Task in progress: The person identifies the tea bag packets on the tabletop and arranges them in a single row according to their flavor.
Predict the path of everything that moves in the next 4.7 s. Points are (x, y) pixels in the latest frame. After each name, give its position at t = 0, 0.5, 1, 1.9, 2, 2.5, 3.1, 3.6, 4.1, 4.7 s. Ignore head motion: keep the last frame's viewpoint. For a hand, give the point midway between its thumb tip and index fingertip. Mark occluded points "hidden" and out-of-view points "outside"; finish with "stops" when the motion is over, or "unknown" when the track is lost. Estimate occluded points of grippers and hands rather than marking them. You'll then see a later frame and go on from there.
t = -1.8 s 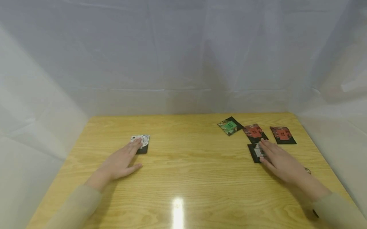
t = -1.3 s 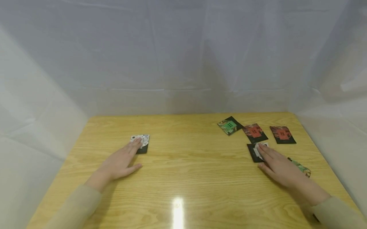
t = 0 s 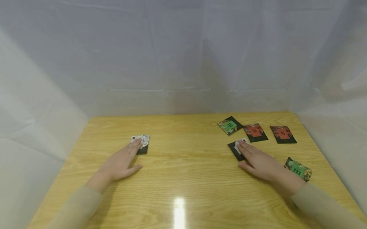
white and black tea bag packet: (240, 149) (230, 146) (219, 143) (199, 142) (197, 142) (187, 142) (180, 144) (173, 144) (167, 144) (166, 144)
right hand: (231, 152) (222, 149) (211, 146) (191, 145) (190, 145) (180, 146) (172, 148) (165, 150) (158, 150) (157, 151)

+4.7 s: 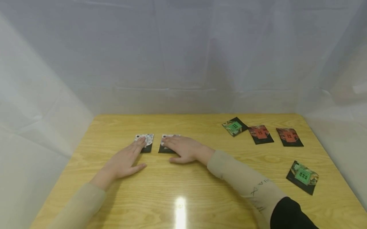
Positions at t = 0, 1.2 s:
right hand: (161, 150) (185, 138)

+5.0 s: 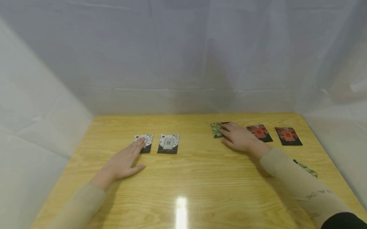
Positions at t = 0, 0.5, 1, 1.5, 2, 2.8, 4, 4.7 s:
green and black tea bag packet: (222, 130) (216, 131) (211, 134) (203, 138) (199, 140) stops
right hand: (213, 134) (208, 137) (202, 140) (195, 143) (191, 145) (192, 135) (192, 141) (192, 142)

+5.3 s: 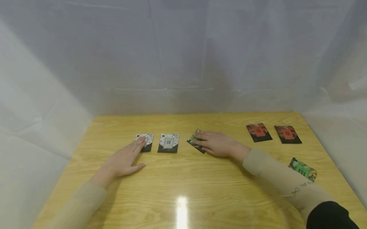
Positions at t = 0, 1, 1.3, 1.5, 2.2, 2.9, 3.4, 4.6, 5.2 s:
right hand: (191, 144) (187, 142) (186, 142) (185, 142) (183, 141) (185, 140) (196, 136) (244, 137) (271, 147)

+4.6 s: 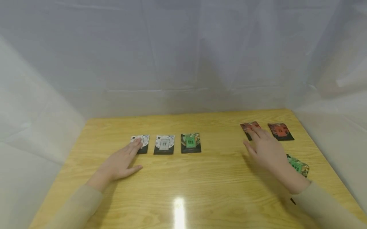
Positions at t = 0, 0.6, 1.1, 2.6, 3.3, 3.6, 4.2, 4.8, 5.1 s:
green and black tea bag packet: (294, 169) (294, 169) (294, 169) (289, 165) (272, 163) (265, 161) (248, 155) (234, 149) (229, 148)
right hand: (239, 136) (266, 145) (275, 157) (271, 162) (254, 161) (247, 159) (232, 154) (220, 149) (215, 147)

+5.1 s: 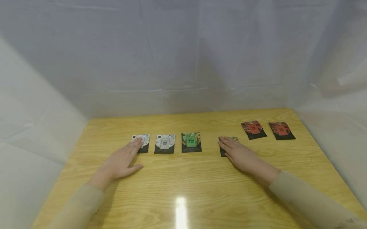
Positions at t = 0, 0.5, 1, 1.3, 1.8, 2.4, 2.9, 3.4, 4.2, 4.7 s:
green and black tea bag packet: (229, 147) (222, 143) (219, 142) stops
right hand: (215, 147) (208, 143) unknown

